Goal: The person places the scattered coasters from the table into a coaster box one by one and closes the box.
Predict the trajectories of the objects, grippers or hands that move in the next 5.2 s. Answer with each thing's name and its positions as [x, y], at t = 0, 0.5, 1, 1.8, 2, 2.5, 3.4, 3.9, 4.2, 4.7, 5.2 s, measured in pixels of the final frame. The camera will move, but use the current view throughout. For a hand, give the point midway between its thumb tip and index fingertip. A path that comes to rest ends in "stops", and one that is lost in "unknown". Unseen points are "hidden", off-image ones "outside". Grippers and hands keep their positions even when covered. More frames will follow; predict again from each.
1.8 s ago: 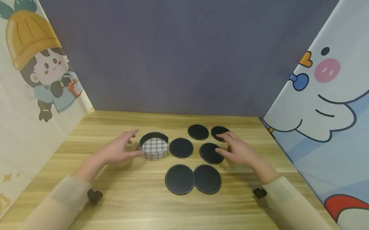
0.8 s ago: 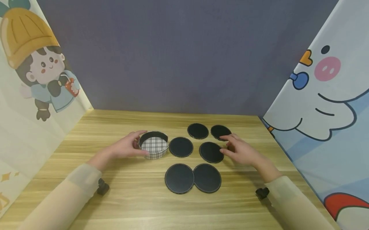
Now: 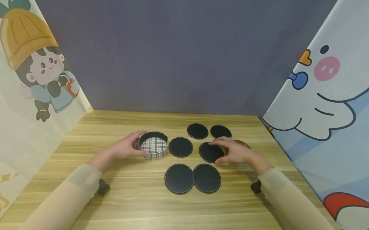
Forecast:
black round coaster: [211, 152] [211, 153] [211, 152] [211, 152] [211, 152] [211, 148] [202, 145] [194, 142] [188, 141] [179, 138] [169, 137]
right hand: [214, 154] [213, 153] [212, 153] [211, 153] [211, 153] [212, 148] [202, 145] [194, 142] [189, 140] [179, 138] [170, 137]

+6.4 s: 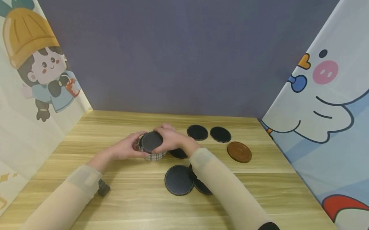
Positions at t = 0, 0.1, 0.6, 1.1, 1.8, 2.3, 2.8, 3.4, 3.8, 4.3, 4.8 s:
black round coaster: [201, 184] [201, 184] [201, 184] [201, 184] [201, 184] [201, 184] [201, 184] [201, 184] [201, 184] [211, 180] [210, 174]
right hand: [153, 141] [153, 141] [152, 142] [152, 142] [154, 140] [168, 145] [181, 151] [190, 157] [196, 170] [202, 182] [203, 177]

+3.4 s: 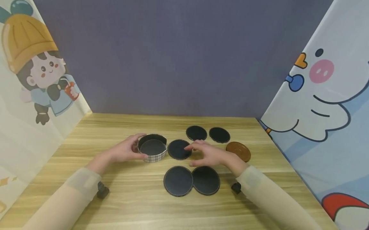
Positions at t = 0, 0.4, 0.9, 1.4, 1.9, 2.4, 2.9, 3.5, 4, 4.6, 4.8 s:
black round coaster: [206, 180] [206, 180] [205, 179] [205, 174] [207, 166] [209, 161] [210, 161] [211, 162] [210, 161] [210, 158] [209, 155]
black round coaster: [178, 181] [178, 181] [178, 181] [180, 177] [184, 173] [188, 172] stops
right hand: [189, 158] [195, 170] [201, 182] [202, 177] [205, 169] [207, 164] [210, 162] [212, 162] [211, 162] [212, 160] [211, 157]

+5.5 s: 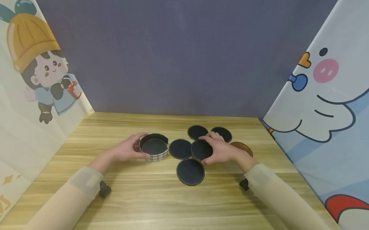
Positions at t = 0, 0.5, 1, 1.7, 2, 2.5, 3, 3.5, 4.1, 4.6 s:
black round coaster: [202, 150] [192, 147] [180, 143] [165, 139] [159, 140] [154, 142] [152, 143] [152, 144] [152, 145] [154, 146]
right hand: [202, 151] [191, 147] [180, 143] [166, 139] [160, 140] [155, 142] [152, 143] [151, 144] [151, 144] [156, 144]

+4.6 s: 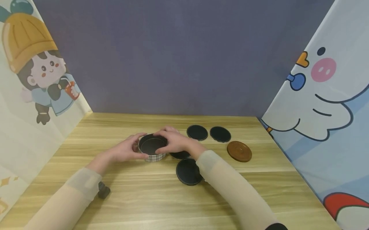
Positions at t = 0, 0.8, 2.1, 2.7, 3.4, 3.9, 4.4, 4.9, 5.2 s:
black round coaster: [189, 172] [190, 172] [201, 176] [200, 178] [200, 178] [200, 178] [200, 178] [198, 172] [196, 168]
right hand: [155, 144] [183, 168] [200, 176] [203, 179] [199, 179] [199, 180] [200, 180] [198, 173] [196, 169]

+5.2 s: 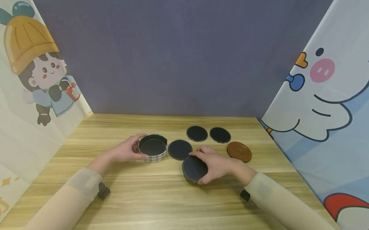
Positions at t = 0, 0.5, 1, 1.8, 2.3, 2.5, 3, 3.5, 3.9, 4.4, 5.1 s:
black round coaster: [195, 168] [190, 161] [185, 154] [175, 143] [167, 140] [163, 141] [154, 143] [152, 144] stops
right hand: [196, 169] [191, 162] [185, 154] [175, 142] [167, 140] [163, 140] [155, 142] [153, 143] [152, 143] [152, 144] [159, 137]

